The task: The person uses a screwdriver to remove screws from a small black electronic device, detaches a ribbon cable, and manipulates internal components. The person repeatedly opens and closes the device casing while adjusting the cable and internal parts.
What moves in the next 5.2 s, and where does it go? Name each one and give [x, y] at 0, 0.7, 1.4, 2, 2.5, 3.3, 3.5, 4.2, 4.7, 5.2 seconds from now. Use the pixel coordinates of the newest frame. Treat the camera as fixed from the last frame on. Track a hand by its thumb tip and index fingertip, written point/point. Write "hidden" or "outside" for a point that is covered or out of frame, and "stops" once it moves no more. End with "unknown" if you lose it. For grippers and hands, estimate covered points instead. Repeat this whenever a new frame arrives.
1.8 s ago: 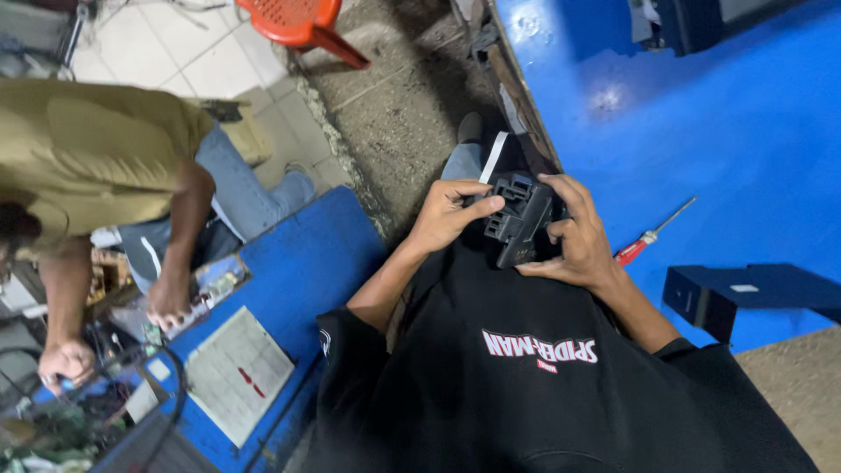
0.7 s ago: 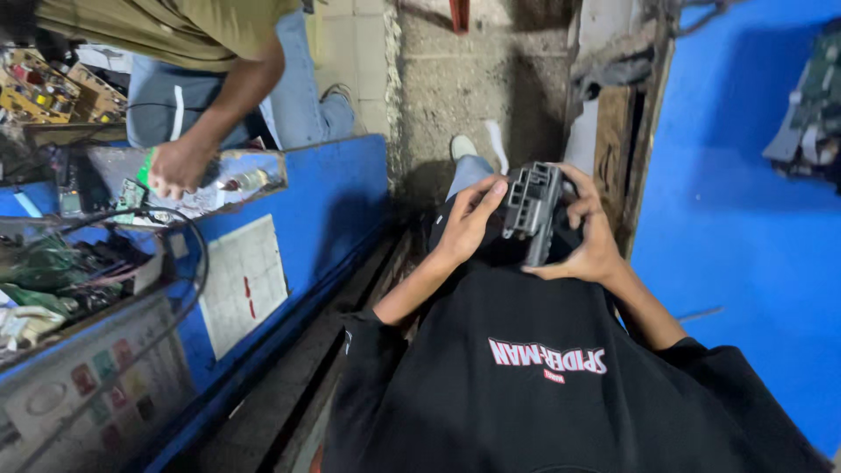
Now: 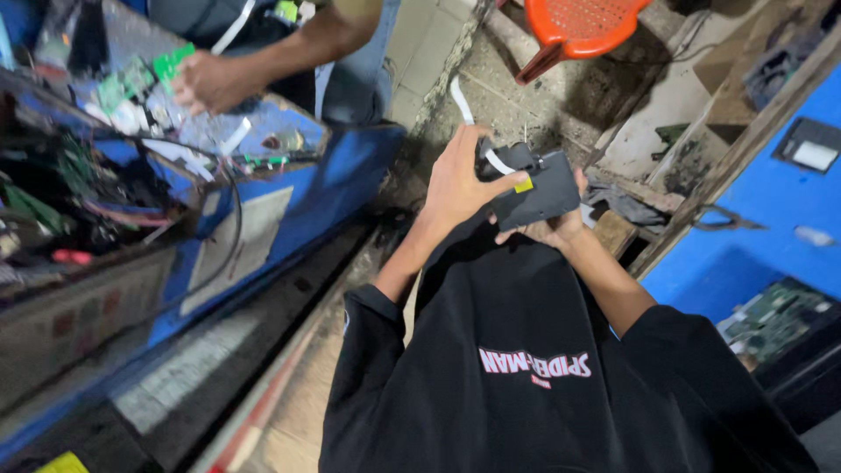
small black device with white ribbon cable and yellow sticker: [531, 187] [518, 147] [467, 150] [421, 146] [396, 66] [367, 5] stops
green-handled screwdriver: hidden [502, 119] hidden hidden [482, 122] [597, 109] [604, 139] [587, 106] [605, 92] [598, 89]
left hand: [524, 178]/[491, 134] [525, 188]/[493, 120] [467, 178]/[432, 127] [396, 155]/[383, 122] [391, 104]/[359, 71] [449, 147]/[433, 136] [443, 174]/[426, 168] [448, 140]/[433, 134] [449, 110]/[441, 104] [440, 109]/[439, 100]
right hand: [585, 164]/[505, 166] [549, 121]/[492, 146] [494, 114]/[450, 146] [444, 116]/[417, 142] [477, 83]/[479, 121] [569, 86]/[582, 121] [576, 119]/[592, 145] [569, 92]/[578, 111] [577, 67]/[587, 86] [572, 63]/[586, 79]

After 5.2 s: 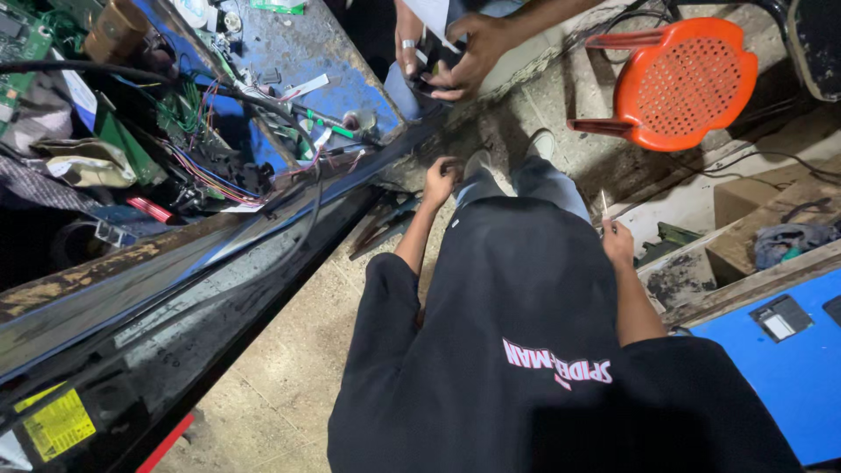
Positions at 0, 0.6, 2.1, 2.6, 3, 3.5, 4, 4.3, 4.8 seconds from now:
small black device with white ribbon cable and yellow sticker: [435, 63] [435, 63] [499, 137] [521, 178] [668, 356] outside outside outside outside
green-handled screwdriver: [608, 219] [596, 218] [578, 235] [607, 259] [638, 369] outside outside outside outside
left hand: [460, 160]/[462, 149] [456, 146]/[457, 135] [493, 129]/[490, 117] [497, 172]/[496, 149] [596, 287]/[622, 267] [656, 433]/[687, 432] outside outside outside
right hand: [596, 189]/[601, 203] [582, 190]/[585, 206] [574, 211]/[565, 228] [607, 250]/[609, 242] [608, 358]/[644, 338] outside outside outside outside

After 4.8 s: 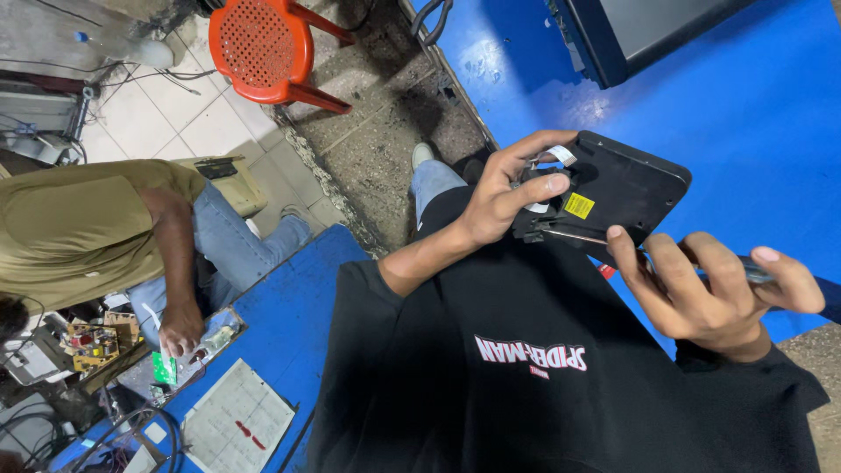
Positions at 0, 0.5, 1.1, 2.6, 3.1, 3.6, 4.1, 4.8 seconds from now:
small black device with white ribbon cable and yellow sticker: [605, 194] [599, 183] [595, 173] [613, 154] [610, 153] [597, 154] [597, 159] [602, 158]
green-handled screwdriver: [650, 254] [633, 252] [623, 251] [636, 194] [635, 189] [647, 200] [632, 202] [627, 202]
left hand: [560, 180]/[579, 138] [550, 167]/[570, 127] [557, 168]/[565, 122] [577, 165]/[581, 116] [573, 164]/[576, 109] [562, 158]/[561, 116] [561, 163]/[562, 122] [566, 166]/[564, 123]
right hand: [633, 240]/[628, 236] [611, 245]/[613, 229] [621, 243]/[607, 221] [606, 159]/[625, 145] [605, 159]/[623, 145] [632, 185]/[651, 189] [603, 193]/[619, 189] [613, 190]/[616, 194]

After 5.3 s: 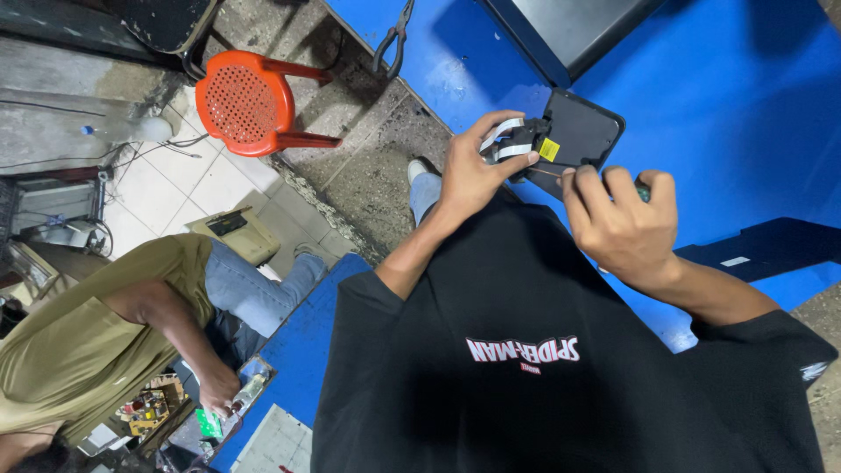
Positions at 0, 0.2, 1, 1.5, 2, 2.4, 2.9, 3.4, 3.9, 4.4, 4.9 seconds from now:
small black device with white ribbon cable and yellow sticker: [566, 145] [566, 143] [574, 144] [583, 146] [566, 136] [557, 131] [556, 125] [548, 119] [545, 112] [546, 121] [564, 148]
green-handled screwdriver: [594, 183] [599, 186] [621, 205] [623, 204] [613, 202] [609, 191] [610, 189] [603, 181] [602, 172] [617, 185] [632, 174]
left hand: [532, 158]/[522, 118] [532, 156]/[520, 114] [529, 170]/[523, 119] [534, 175]/[529, 125] [526, 165]/[513, 119] [522, 161]/[507, 115] [525, 156]/[509, 113] [520, 148]/[499, 107] [519, 142]/[499, 104] [521, 144]/[505, 105] [528, 169]/[518, 128]
right hand: [577, 175]/[576, 173] [585, 182]/[583, 178] [604, 195]/[606, 198] [603, 187]/[610, 196] [599, 191]/[595, 182] [591, 179]/[591, 172] [596, 178]/[592, 172] [587, 165]/[583, 162] [579, 159]/[581, 158] [589, 176]/[601, 176] [606, 168]/[612, 160]

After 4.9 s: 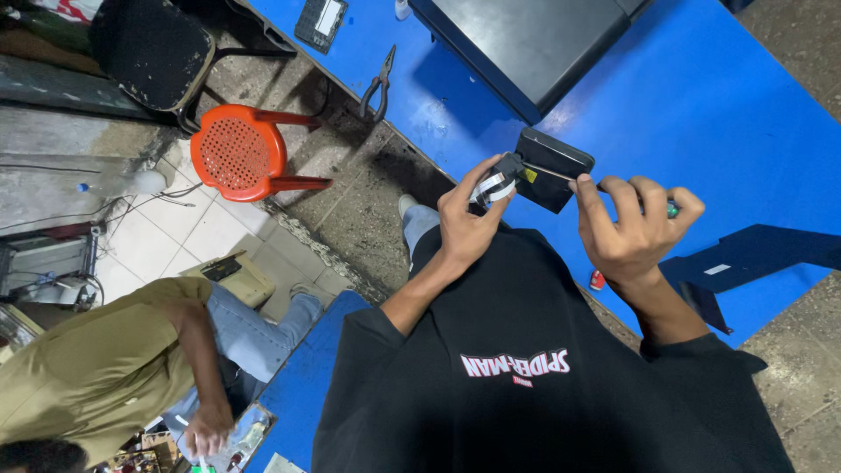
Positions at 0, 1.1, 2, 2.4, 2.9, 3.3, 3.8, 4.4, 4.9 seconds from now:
small black device with white ribbon cable and yellow sticker: [543, 169] [541, 202] [523, 197] [533, 203] [521, 236] [519, 245] [517, 246] stops
green-handled screwdriver: [606, 189] [598, 230] [582, 226] [604, 205] [545, 202] [537, 210] stops
left hand: [511, 190]/[499, 154] [519, 230]/[532, 216] [513, 210]/[506, 172] [517, 217]/[519, 179] [506, 229]/[524, 209] [506, 239]/[518, 221] [511, 244]/[514, 225] [506, 247]/[514, 224] [508, 244]/[518, 220]
right hand: [582, 185]/[586, 177] [555, 205]/[571, 191] [547, 240]/[561, 206] [555, 221]/[579, 172] [523, 231]/[522, 204] [518, 235]/[520, 223] stops

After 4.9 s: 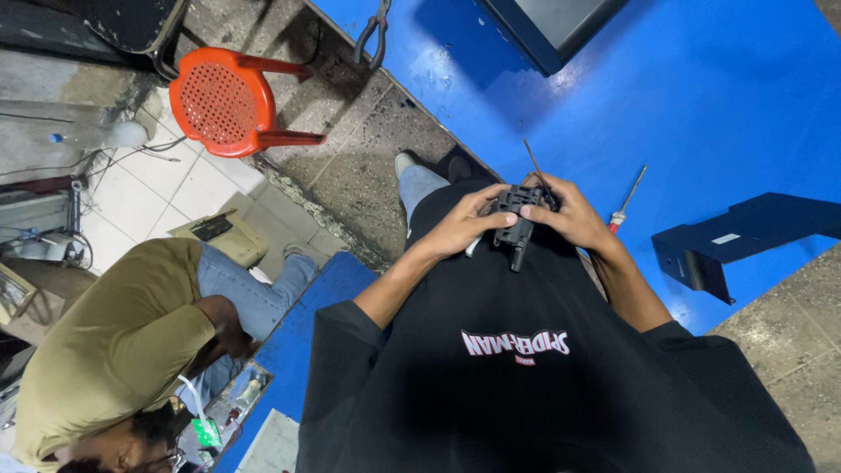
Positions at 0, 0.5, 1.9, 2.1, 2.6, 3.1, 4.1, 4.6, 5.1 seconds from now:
small black device with white ribbon cable and yellow sticker: [518, 221] [520, 222] [534, 200] [552, 196] [549, 198] [535, 196] [533, 192] [516, 190] [504, 218]
green-handled screwdriver: [547, 188] [545, 192] hidden [558, 152] hidden hidden [541, 236] [601, 191] [591, 270]
left hand: [515, 219]/[525, 193] [513, 221]/[524, 197] [500, 175]/[515, 184] [498, 178]/[520, 176] [516, 203]/[524, 150] [508, 148]/[519, 123] [495, 160]/[503, 136] [483, 150]/[496, 131] [483, 166]/[503, 151]
right hand: [525, 211]/[525, 203] [524, 212]/[521, 199] [534, 237]/[539, 152] [607, 197]/[537, 165] [606, 169]/[520, 157] [598, 164]/[502, 168] [612, 171]/[507, 191] [591, 209]/[604, 168] [552, 225]/[548, 223]

